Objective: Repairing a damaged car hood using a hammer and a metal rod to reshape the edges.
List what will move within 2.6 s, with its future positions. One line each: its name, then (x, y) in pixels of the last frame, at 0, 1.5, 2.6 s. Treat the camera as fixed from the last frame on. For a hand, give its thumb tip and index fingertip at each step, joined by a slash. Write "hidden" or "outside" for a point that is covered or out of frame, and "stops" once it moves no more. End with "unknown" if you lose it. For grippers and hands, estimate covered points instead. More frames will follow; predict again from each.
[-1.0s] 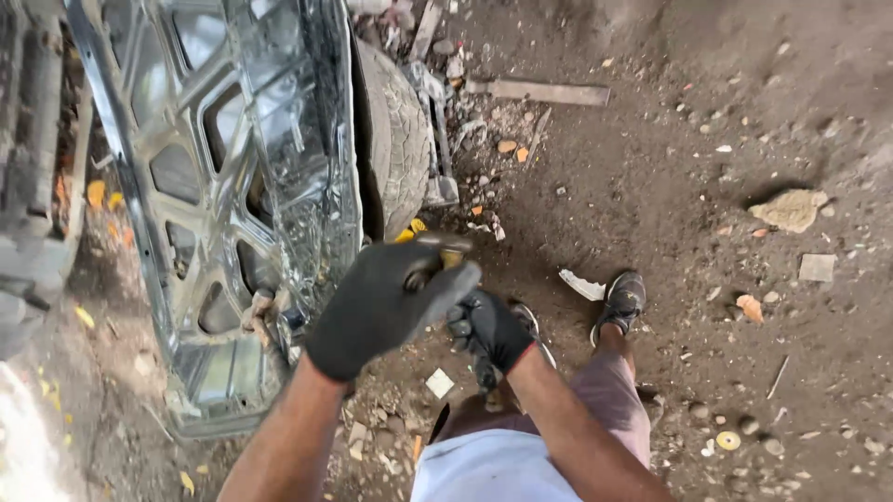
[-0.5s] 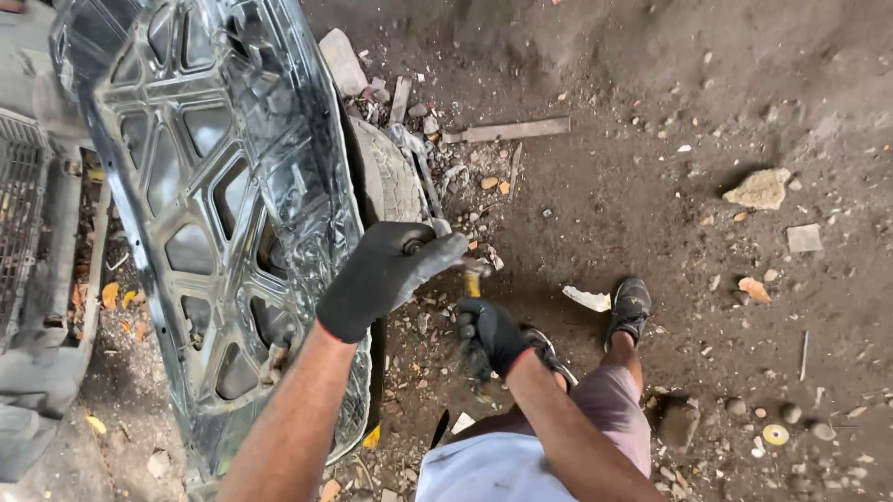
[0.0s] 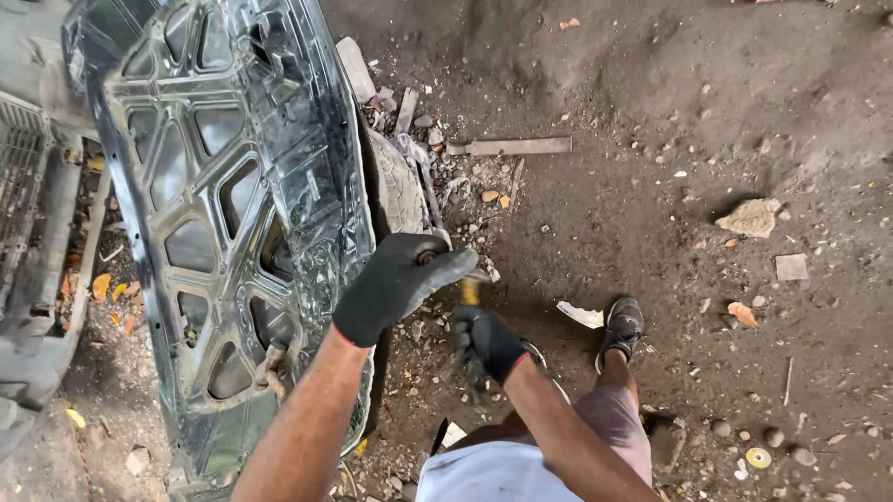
hammer with yellow handle: (470, 297) (461, 308) (496, 293)
short metal rod: (427, 258) (438, 269) (394, 324)
left hand: (465, 257)/(455, 274) (476, 268)/(464, 285) (480, 375)/(457, 384)
right hand: (457, 310)/(465, 325) (448, 314)/(458, 329) (479, 301)/(487, 313)

